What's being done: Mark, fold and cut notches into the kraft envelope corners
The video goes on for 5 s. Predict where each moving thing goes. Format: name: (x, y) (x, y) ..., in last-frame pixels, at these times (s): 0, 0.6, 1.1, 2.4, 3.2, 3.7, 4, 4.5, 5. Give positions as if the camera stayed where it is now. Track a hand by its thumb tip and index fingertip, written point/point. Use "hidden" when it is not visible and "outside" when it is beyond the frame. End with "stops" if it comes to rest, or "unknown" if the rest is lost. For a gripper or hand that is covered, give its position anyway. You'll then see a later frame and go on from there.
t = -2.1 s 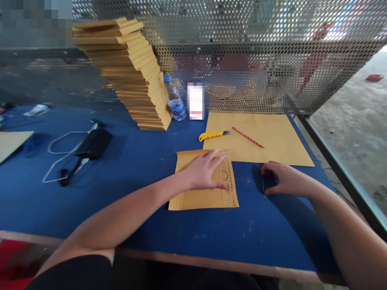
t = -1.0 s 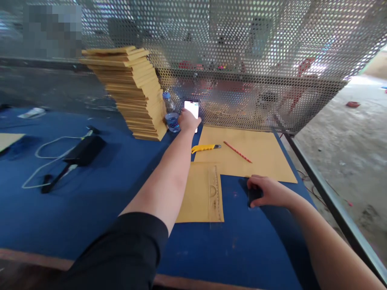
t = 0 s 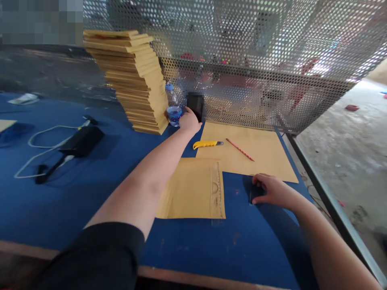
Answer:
folded kraft paper envelope: (190, 188) (190, 186) (191, 185) (192, 212) (193, 210) stops
clear plastic ruler: (216, 192) (217, 190) (218, 189) (220, 212) stops
clear plastic protractor: (256, 192) (255, 194) (246, 180) (241, 177) stops
left hand: (202, 123)/(190, 109) (221, 204)/(218, 170) (218, 192)/(218, 169) (214, 219)/(220, 190) (221, 235)/(223, 191) (221, 240)/(223, 191) (220, 239)/(223, 191) (222, 242)/(223, 191) (222, 243)/(222, 188)
right hand: (253, 202)/(255, 187) (255, 204)/(255, 185) (246, 178)/(245, 170) (241, 181)/(243, 171) (240, 182)/(241, 172) (240, 182)/(240, 171) (239, 182)/(239, 175) stops

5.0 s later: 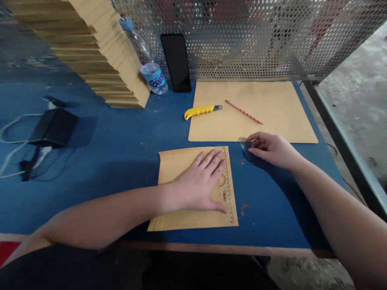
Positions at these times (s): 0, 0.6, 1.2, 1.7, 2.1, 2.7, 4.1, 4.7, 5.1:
clear plastic protractor: (247, 147) (246, 148) (247, 148) (247, 148) (246, 148) (246, 148) (246, 148) (240, 155) (235, 151)
right hand: (247, 151)/(246, 144) (248, 151)/(246, 143) (247, 151)/(246, 143) (248, 151)/(246, 143) (247, 151)/(246, 143) (247, 151)/(246, 144) (246, 151)/(246, 144) (241, 155)/(235, 146) (235, 152)/(231, 143)

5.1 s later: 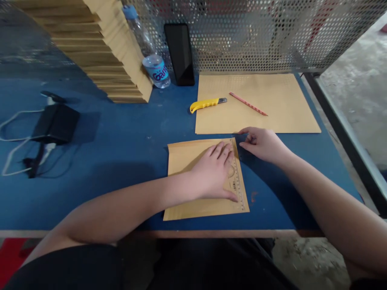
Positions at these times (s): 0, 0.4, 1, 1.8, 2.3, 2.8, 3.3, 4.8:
clear plastic ruler: (234, 174) (235, 175) (234, 176) (235, 175) (235, 175) (236, 176) (235, 175) (232, 184)
clear plastic protractor: (241, 143) (238, 143) (243, 161) (244, 173) (236, 137) (237, 142) (246, 183) (277, 164)
left hand: (241, 202)/(234, 150) (240, 201)/(233, 150) (239, 200)/(233, 149) (235, 196)/(233, 149) (241, 202)/(233, 150) (241, 202)/(234, 150) (238, 198)/(234, 149) (225, 153)/(231, 153)
right hand: (242, 143)/(238, 136) (237, 141)/(237, 135) (240, 168)/(240, 162) (242, 176)/(241, 171) (235, 136)/(236, 132) (236, 143)/(236, 138) (246, 187)/(243, 180) (235, 234)/(217, 219)

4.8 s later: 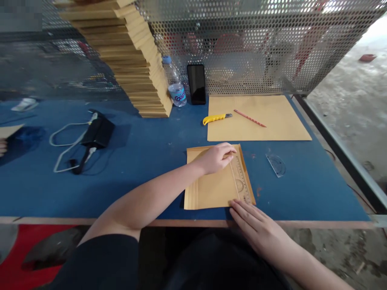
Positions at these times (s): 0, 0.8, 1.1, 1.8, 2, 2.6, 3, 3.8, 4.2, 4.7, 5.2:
clear plastic ruler: (239, 180) (271, 164) (253, 168) (243, 169) (241, 171) (239, 173) stops
left hand: (232, 156)/(237, 156) (230, 157)/(235, 145) (231, 160)/(240, 143) (235, 160)/(241, 153) (233, 158)/(240, 155) (236, 162)/(238, 156) (240, 177)/(238, 154) (241, 179)/(238, 154) unknown
right hand: (244, 223)/(228, 210) (292, 200)/(292, 185) (265, 194)/(260, 177) (251, 195)/(250, 176) (248, 196)/(245, 177) (241, 202)/(239, 180) (244, 202)/(236, 187) (246, 201)/(238, 190) (247, 200)/(239, 188) (275, 169)/(272, 158) (274, 166)/(277, 155)

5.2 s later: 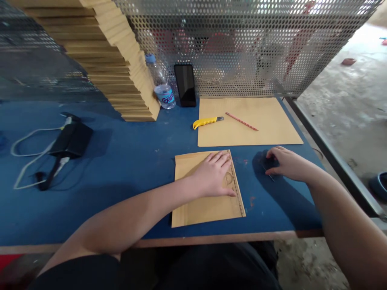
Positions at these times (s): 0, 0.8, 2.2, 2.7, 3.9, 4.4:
clear plastic protractor: (270, 167) (235, 144) (236, 140) (236, 137) (241, 172) (244, 184)
right hand: (268, 171)/(270, 160) (231, 152)/(237, 146) (232, 147)/(240, 141) (232, 142)/(239, 138) (247, 175)/(236, 170) (250, 190)/(238, 184)

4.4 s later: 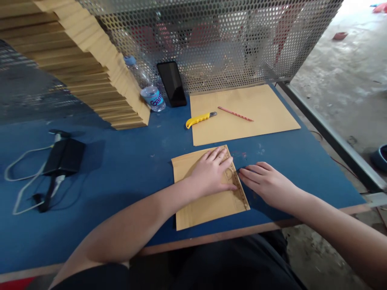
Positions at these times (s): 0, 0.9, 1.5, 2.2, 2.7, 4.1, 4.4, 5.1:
clear plastic ruler: (232, 177) (232, 177) (226, 178) (227, 179) (224, 179) (229, 177) stops
clear plastic protractor: (245, 176) (255, 204) (280, 168) (254, 135) stops
left hand: (237, 189)/(231, 157) (238, 190)/(230, 157) (225, 167)/(221, 157) (226, 166)/(226, 153) (226, 165)/(228, 150) (239, 201)/(226, 152) stops
right hand: (251, 182)/(238, 178) (266, 219)/(251, 211) (275, 170)/(270, 159) (236, 168)/(230, 164) (235, 175)/(236, 168) (246, 197)/(227, 162) (246, 196)/(226, 167) (246, 196)/(226, 167)

